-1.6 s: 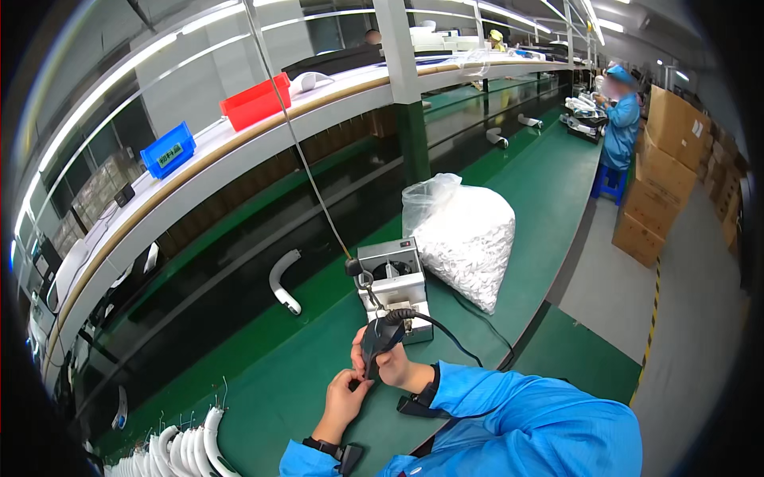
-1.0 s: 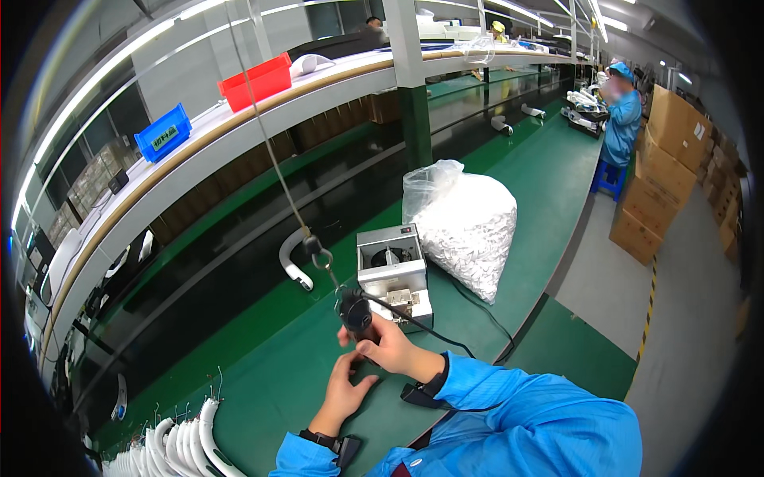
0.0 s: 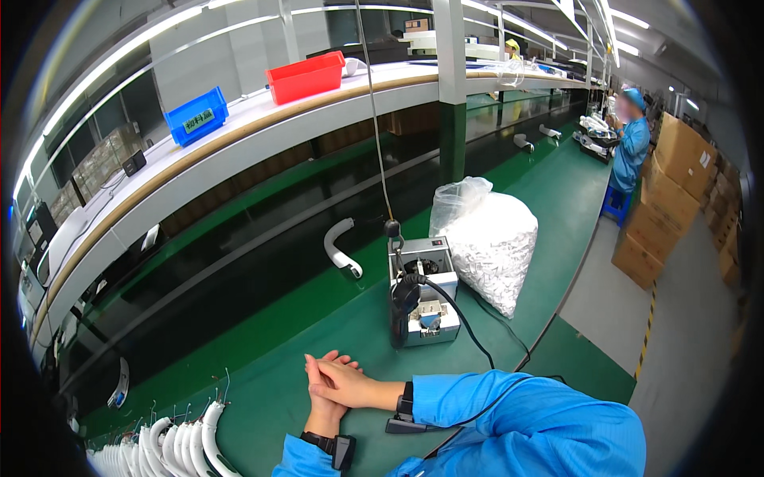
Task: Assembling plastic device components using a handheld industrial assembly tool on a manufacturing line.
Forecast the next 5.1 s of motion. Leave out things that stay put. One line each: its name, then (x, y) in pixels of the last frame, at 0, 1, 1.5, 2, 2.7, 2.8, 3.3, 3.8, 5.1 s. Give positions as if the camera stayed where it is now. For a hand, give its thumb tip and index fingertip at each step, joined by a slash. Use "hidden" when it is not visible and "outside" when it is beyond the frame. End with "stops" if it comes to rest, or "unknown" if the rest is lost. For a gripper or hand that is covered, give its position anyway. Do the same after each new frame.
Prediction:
white curved housing with blue strip: (121, 384) (121, 384) (121, 384) (121, 384) (151, 365) (142, 347) (97, 440) outside outside
left hand: (304, 356)/(335, 354) (306, 359)/(335, 357) (314, 348)/(341, 348) (318, 339)/(332, 338) (156, 365)/(149, 362) (148, 348)/(145, 349) (87, 422)/(89, 422) (120, 465)/outside (341, 350)/(349, 350)
right hand: (313, 388)/(316, 369) (317, 386)/(321, 364) (326, 376)/(320, 354) (340, 357)/(330, 340) (330, 370)/(330, 370) (332, 367)/(332, 368) (336, 362)/(335, 365) (335, 357)/(338, 365) (337, 343)/(334, 359)

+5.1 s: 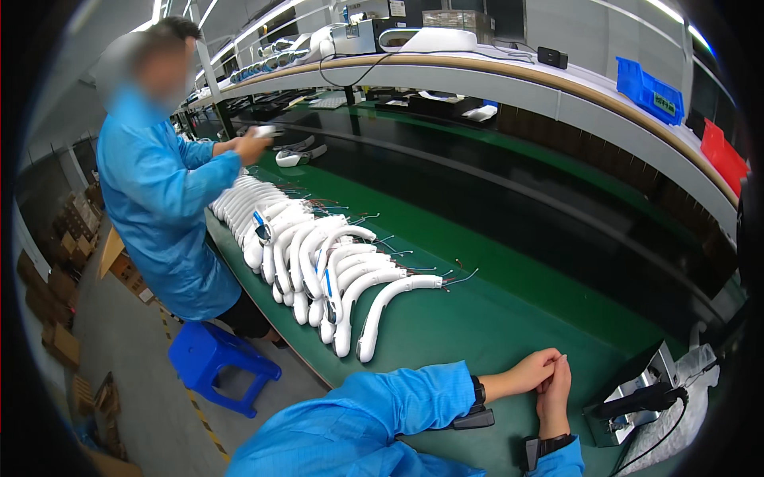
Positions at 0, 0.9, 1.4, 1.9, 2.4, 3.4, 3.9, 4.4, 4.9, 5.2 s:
white curved housing with wires: hidden (379, 171) (389, 165) (535, 223) (567, 388) (532, 425) (537, 429) (536, 427) (559, 438) (541, 415)
left hand: (560, 362)/(561, 367) (562, 305)/(559, 305) (380, 193)/(374, 192) (459, 222)/(480, 214) (475, 390)/(500, 387) (464, 403)/(483, 408) (460, 420)/(485, 408) (475, 429)/(499, 413) (540, 413)/(562, 380) (506, 326)/(543, 360)
right hand: (567, 355)/(548, 361) (577, 358)/(558, 352) (555, 363)/(541, 364) (547, 362)/(559, 348) (540, 428)/(570, 397) (547, 455)/(567, 431) (551, 452)/(572, 427) (560, 448)/(579, 421) (584, 427)/(609, 402) (657, 395)/(675, 380)

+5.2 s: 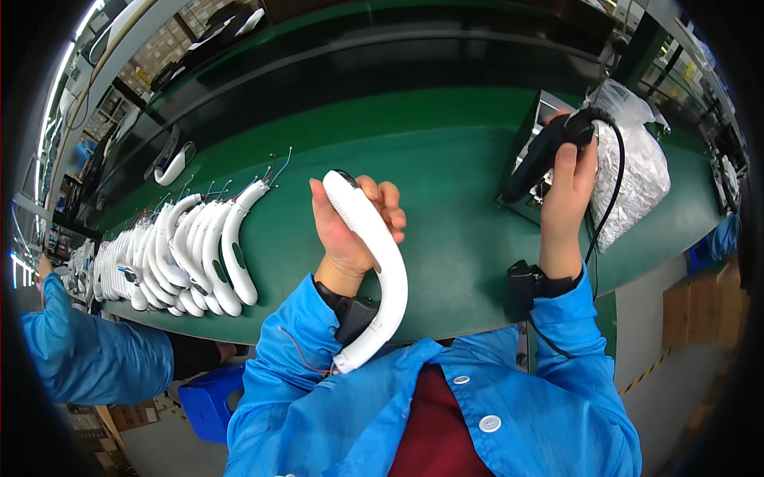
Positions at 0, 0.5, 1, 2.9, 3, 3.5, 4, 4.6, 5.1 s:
black electric screwdriver: (543, 155) (538, 182) (530, 205) (511, 208) (511, 202) (620, 158) (572, 178) (512, 199) (499, 200)
white curved housing with wires: (380, 253) (416, 219) (437, 236) (434, 237) (435, 236) (456, 216) (454, 226) (444, 238) (434, 236)
left hand: (308, 182)/(373, 186) (386, 171)/(406, 141) (479, 173)/(471, 152) (475, 168)/(466, 146) (478, 170)/(469, 149) (494, 151)/(481, 135) (490, 142)/(484, 134) (478, 145)/(475, 137) (470, 156)/(466, 138)
right hand: (566, 146)/(583, 120) (581, 184)/(522, 144) (585, 241)/(517, 169) (537, 245)/(487, 183) (551, 234)/(497, 174) (679, 166)/(628, 120) (623, 178)/(561, 144) (571, 222)/(500, 168) (552, 214)/(484, 173)

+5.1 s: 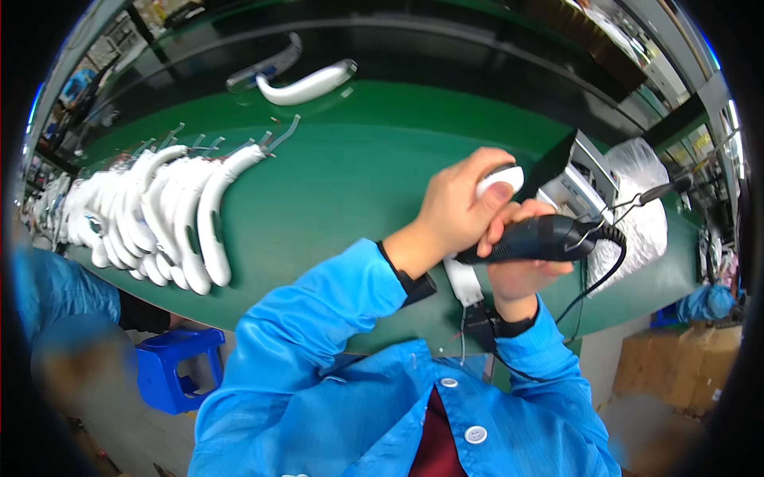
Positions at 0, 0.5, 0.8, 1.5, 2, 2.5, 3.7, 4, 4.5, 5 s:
black electric screwdriver: (531, 240) (560, 251) (557, 240) (570, 227) (569, 226) (571, 231) (558, 219) (558, 220) (585, 249) (644, 265)
white curved housing with wires: (458, 262) (469, 59) (553, 79) stops
white curved housing with wires: (302, 89) (302, 89) (325, 88) (329, 209) (345, 249) (399, 279) (399, 279) (399, 279) (399, 279) (423, 253)
white curved housing with blue strip: (270, 67) (270, 67) (270, 67) (270, 67) (270, 67) (270, 67) (100, 211) (94, 222) stops
left hand: (515, 186)/(508, 162) (439, 85)/(435, 66) (372, 92)/(364, 75) (310, 152)/(316, 191) (320, 215)/(335, 232) (401, 128)/(410, 108) (89, 221)/(94, 229) (88, 235)/(92, 243) (416, 200)/(410, 185) (425, 173)/(421, 159)
right hand: (585, 271)/(519, 206) (599, 289)/(549, 223) (586, 273)/(541, 212) (593, 257)/(557, 196) (597, 253)/(562, 191) (590, 263)/(563, 206) (587, 231)/(563, 184) (589, 240)/(567, 190) (616, 266)/(575, 220) (671, 299)/(641, 237)

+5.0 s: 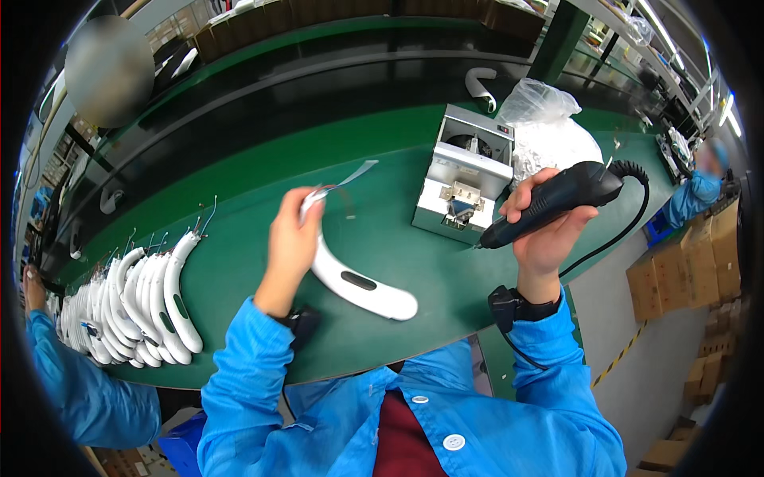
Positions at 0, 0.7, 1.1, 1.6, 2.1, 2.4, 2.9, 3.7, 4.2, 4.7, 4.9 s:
black electric screwdriver: (553, 200) (507, 151) (517, 189) (472, 216) (402, 217) (393, 228) (392, 227) (477, 167) (379, 227) (368, 234) (357, 228)
white curved housing with wires: (337, 274) (328, 217) (296, 276) (313, 266) (318, 266) (313, 268) (314, 272) (312, 263) (306, 277) stops
left hand: (316, 206)/(311, 196) (335, 224)/(324, 179) (265, 253)/(285, 192) (307, 200)/(318, 177) (347, 196)/(352, 181) (343, 196)/(349, 181) (345, 196)/(348, 181) (338, 194)/(346, 180) (335, 192)/(345, 180) (325, 194)/(338, 185) (336, 197)/(334, 188)
right hand: (603, 220)/(539, 174) (532, 153)/(483, 140) (555, 199)/(489, 170) (519, 242)/(444, 190) (439, 243)/(372, 203) (417, 262)/(362, 216) (416, 258)/(367, 217) (507, 167)/(461, 160) (424, 255)/(354, 216) (402, 260)/(346, 230) (404, 262)/(345, 226)

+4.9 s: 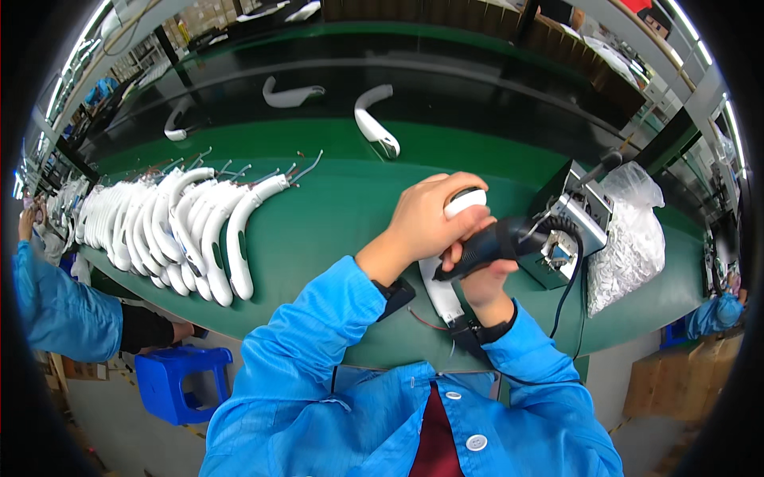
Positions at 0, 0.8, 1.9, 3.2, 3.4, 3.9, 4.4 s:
black electric screwdriver: (495, 244) (565, 263) (633, 232) (543, 267) (546, 268) (612, 224) (628, 250)
white curved housing with wires: (432, 268) (560, 157) stops
white curved housing with wires: (366, 118) (401, 110) (499, 270) (500, 279) (504, 284) (505, 276) (500, 271)
left hand: (480, 209)/(471, 197) (419, 161)/(419, 139) (520, 215)/(521, 192) (526, 223)/(526, 215) (526, 224)/(527, 217) (523, 219)/(526, 212) (517, 215)/(520, 210)
right hand: (533, 289)/(476, 237) (585, 298)/(542, 242) (648, 251)/(619, 212) (549, 294)/(509, 248) (562, 299)/(519, 251) (625, 235)/(593, 207) (649, 276)/(621, 222)

